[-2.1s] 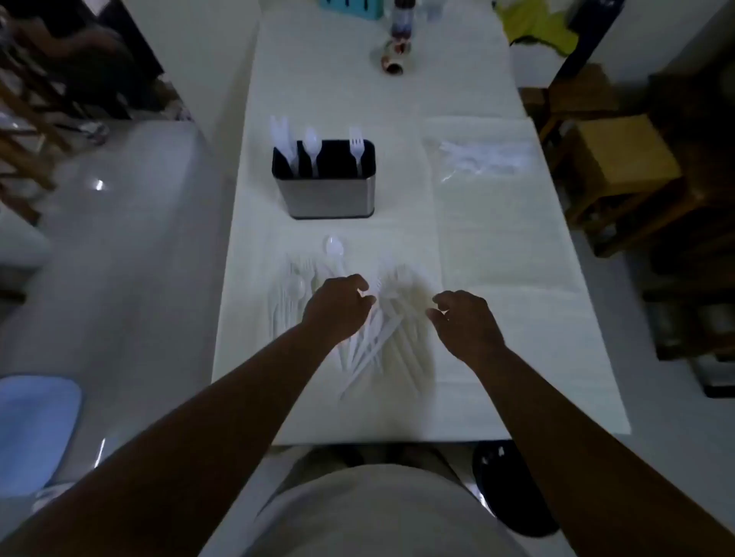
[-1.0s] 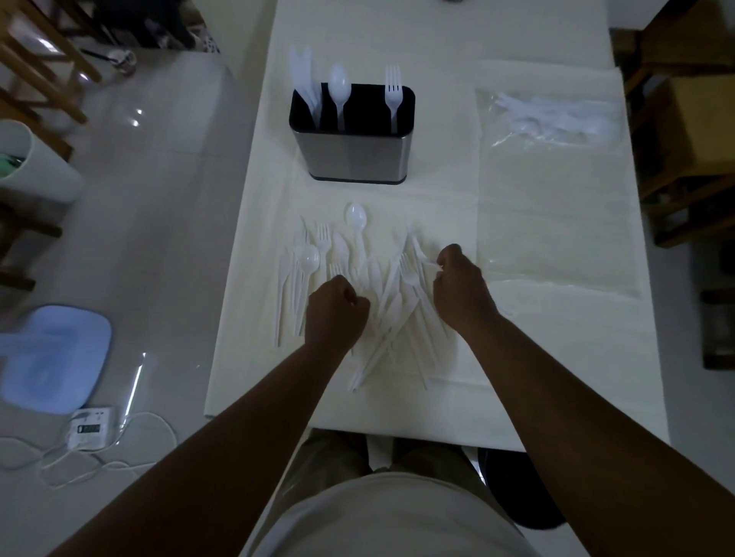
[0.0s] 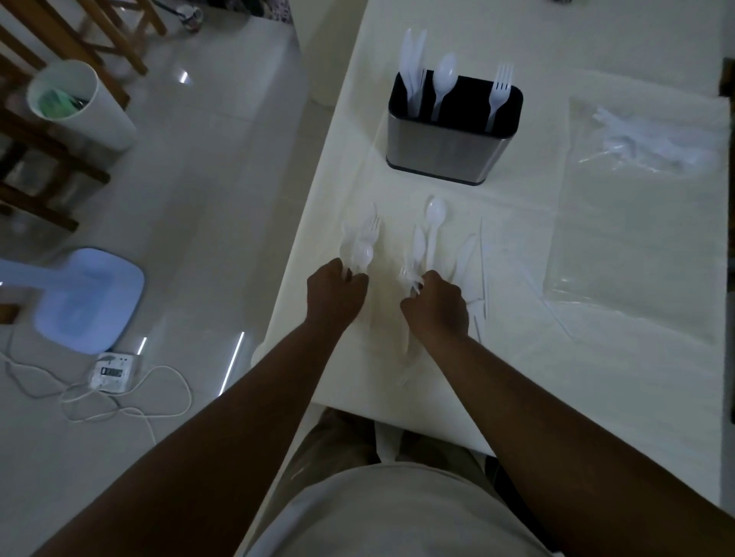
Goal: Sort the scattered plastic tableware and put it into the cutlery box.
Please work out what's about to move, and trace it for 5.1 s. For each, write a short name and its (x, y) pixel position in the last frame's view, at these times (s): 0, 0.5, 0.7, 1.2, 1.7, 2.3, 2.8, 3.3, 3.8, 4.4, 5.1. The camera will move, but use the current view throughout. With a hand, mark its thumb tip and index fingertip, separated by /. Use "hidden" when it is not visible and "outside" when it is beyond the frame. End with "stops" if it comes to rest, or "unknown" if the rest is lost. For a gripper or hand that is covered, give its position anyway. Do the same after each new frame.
bunch of white plastic forks: (408, 281) (421, 267) (386, 267) (407, 274) (518, 299) (518, 288) (456, 272) (455, 272) (454, 267) (453, 271) (460, 259)
left hand: (355, 280)/(346, 287) (332, 257)/(334, 268) (324, 272)/(327, 266) (368, 272)/(354, 272) (355, 263)/(351, 259) (399, 267)/(391, 275) (437, 277)/(453, 282) (462, 252)/(466, 290) (477, 291)/(471, 296) (475, 289)/(461, 293) (464, 284)/(451, 289)
right hand: (412, 300)/(421, 289) (425, 272)/(424, 281) (373, 283)/(394, 270) (398, 287)/(419, 283) (506, 306)/(513, 312) (496, 287)/(507, 313) (473, 254)/(444, 272) (455, 239)/(441, 266) (469, 215)/(463, 200) (456, 234)/(452, 234) (473, 223)/(476, 224)

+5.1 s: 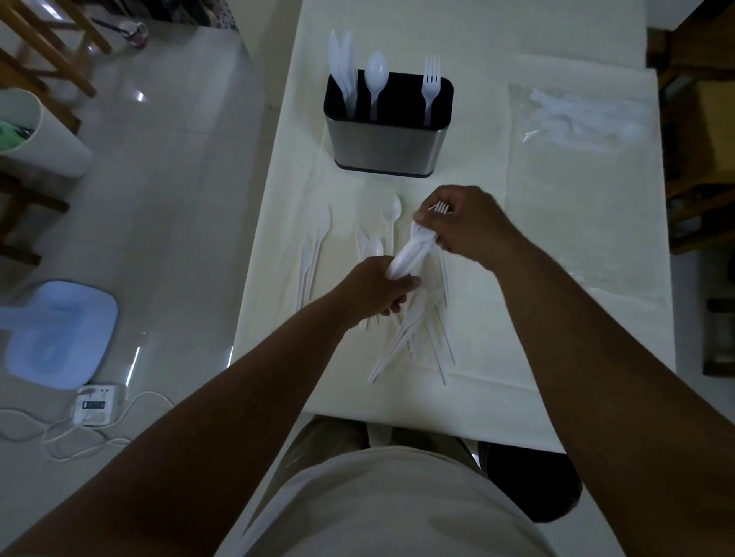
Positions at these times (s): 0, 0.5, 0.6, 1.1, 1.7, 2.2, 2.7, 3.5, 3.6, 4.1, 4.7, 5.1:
bunch of white plastic forks: (411, 253) (418, 201) (422, 185) (463, 34) (437, 98) (434, 103) stops
bunch of white plastic knives: (413, 319) (413, 319) (413, 319) (413, 319) (413, 319) (413, 319) (482, 258) (442, 284) (441, 283) (446, 295) (425, 298) (413, 273)
left hand: (417, 277)/(406, 283) (405, 256)/(399, 259) (407, 247)/(395, 246) (335, 99)/(336, 120) (336, 103)/(336, 126) (405, 252)/(400, 255) (408, 250)/(407, 242) (376, 295)/(369, 300) (366, 287)/(361, 288) (413, 299)/(397, 310) (347, 280)/(350, 290) (345, 273)/(334, 287)
right hand: (417, 216)/(420, 217) (393, 216)/(396, 222) (396, 201)/(398, 211) (434, 60)/(453, 80) (424, 104)/(455, 68) (437, 268)/(448, 265) (506, 279)/(508, 269) (448, 308)/(453, 306) (456, 303)/(459, 302) (451, 329)/(459, 323) (409, 323)/(432, 326) (407, 291)/(418, 291)

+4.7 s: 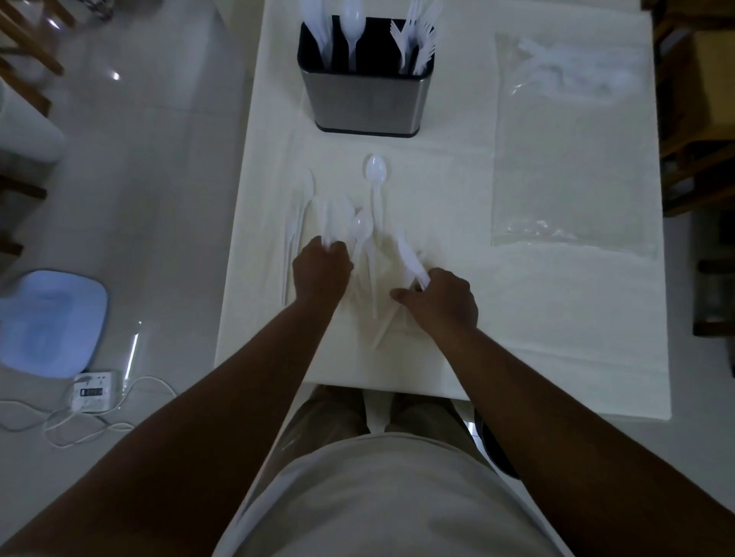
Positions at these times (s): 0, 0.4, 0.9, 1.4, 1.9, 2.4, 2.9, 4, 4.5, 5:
bunch of white plastic knives: (415, 264) (399, 239) (397, 250) (381, 265) (410, 253) (426, 239) (424, 219) (409, 226) (405, 226) (400, 228)
left hand: (332, 245)/(337, 257) (331, 239)/(321, 255) (357, 245)/(345, 253) (280, 239)/(278, 248) (289, 245)/(280, 255) (306, 226)/(282, 227) (334, 229)/(317, 220) (419, 218)/(425, 247) (428, 259)/(412, 264) (430, 252)/(414, 258)
right hand: (398, 287)/(422, 290) (395, 254)/(406, 255) (395, 274)/(410, 277) (390, 279)/(402, 280) (404, 276)/(427, 274) (415, 259)/(435, 264) (409, 240)/(416, 245) (407, 165)/(447, 147) (411, 153)/(444, 107) (415, 153)/(417, 167)

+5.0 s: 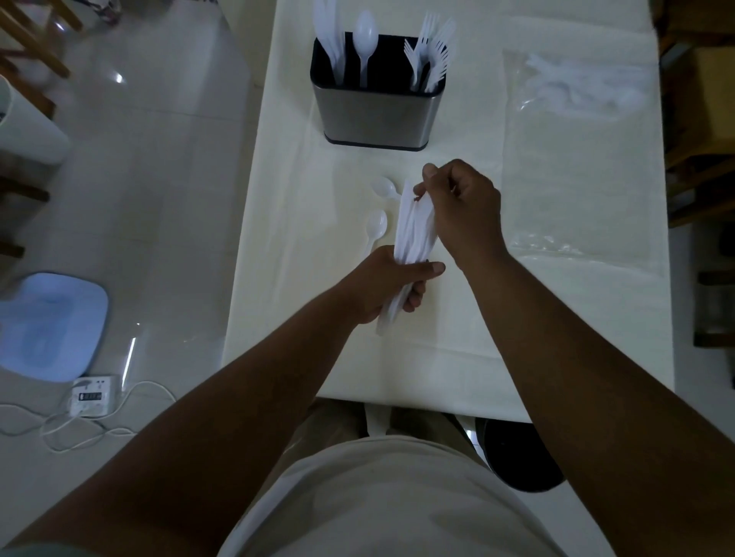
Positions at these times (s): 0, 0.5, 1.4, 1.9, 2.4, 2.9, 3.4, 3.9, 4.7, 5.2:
bunch of white plastic knives: (410, 243) (412, 244) (405, 171) outside (326, 28) (327, 38) stops
white plastic spoon: (394, 194) (394, 194) (394, 194) (394, 194) (394, 194) (394, 194) (394, 194) (394, 194) (408, 235) (400, 226)
white plastic spoon: (372, 239) (372, 239) (372, 239) (372, 239) (372, 239) (372, 239) (372, 239) (372, 239) (389, 234) (398, 229)
left hand: (440, 268)/(424, 273) (436, 274)/(428, 269) (389, 217)/(373, 204) (294, 68)/(304, 83) (317, 77)/(333, 85) (317, 75)/(334, 84) (316, 77)/(332, 82) (315, 104)/(317, 127) (382, 238)/(388, 244) (395, 237)/(398, 241)
right hand: (427, 170)/(428, 184) (398, 201)/(412, 179) (366, 184)/(387, 189) outside (293, 45)/(330, 19) (291, 14)/outside (300, 35)/outside (370, 84)/(377, 79) (409, 246)/(410, 248) (405, 221)/(408, 210)

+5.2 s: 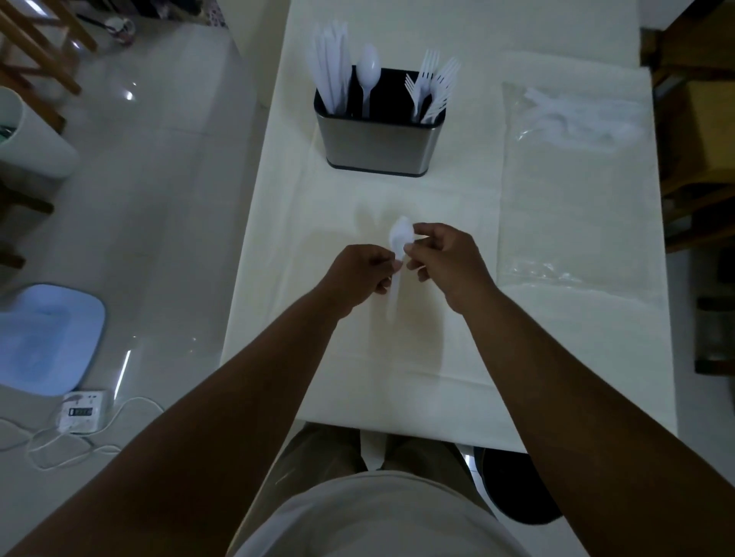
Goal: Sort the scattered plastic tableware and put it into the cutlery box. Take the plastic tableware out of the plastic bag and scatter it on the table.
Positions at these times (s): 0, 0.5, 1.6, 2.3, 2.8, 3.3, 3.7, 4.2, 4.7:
white plastic spoon: (400, 253) (377, 25) (358, 106) stops
white plastic spoon: (397, 255) (376, 33) (362, 89) stops
clear plastic bag of white cutlery: (577, 186) (577, 186) (577, 186) (611, 188) (600, 221) (477, 300) (465, 292) (527, 288) (576, 256)
left hand: (395, 263)/(397, 267) (317, 105)/(316, 134) (346, 116)/(323, 103) (526, 243)/(512, 218) (475, 256)/(496, 238) (373, 265)/(378, 250) (401, 318)/(386, 277) (419, 305)/(415, 267) (422, 302)/(404, 259)
right hand: (404, 247)/(407, 236) outside (443, 117)/(459, 87) (629, 269)/(645, 255) (614, 309)/(600, 290) (479, 313)/(479, 302) (541, 255)/(553, 263) (636, 252)/(632, 257) (706, 182)/(692, 188)

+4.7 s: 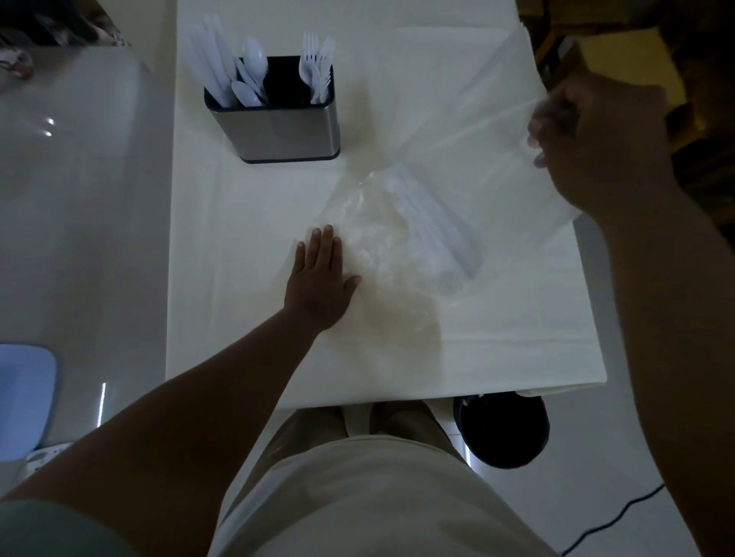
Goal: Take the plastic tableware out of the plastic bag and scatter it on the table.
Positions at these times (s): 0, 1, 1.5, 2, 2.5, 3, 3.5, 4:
left hand: (355, 276)/(332, 238) (363, 277)/(336, 235) (363, 278)/(337, 236) (357, 281)/(336, 238) (356, 283)/(338, 241) (350, 286)/(355, 254) (368, 266)/(378, 236) (377, 260)/(405, 228)
right hand: (540, 111)/(535, 119) (527, 96)/(536, 86) (446, 236)/(456, 201) (385, 264)/(408, 231) (372, 255)/(405, 225) (359, 296)/(397, 241) (422, 227)/(414, 227) (421, 228)/(417, 223)

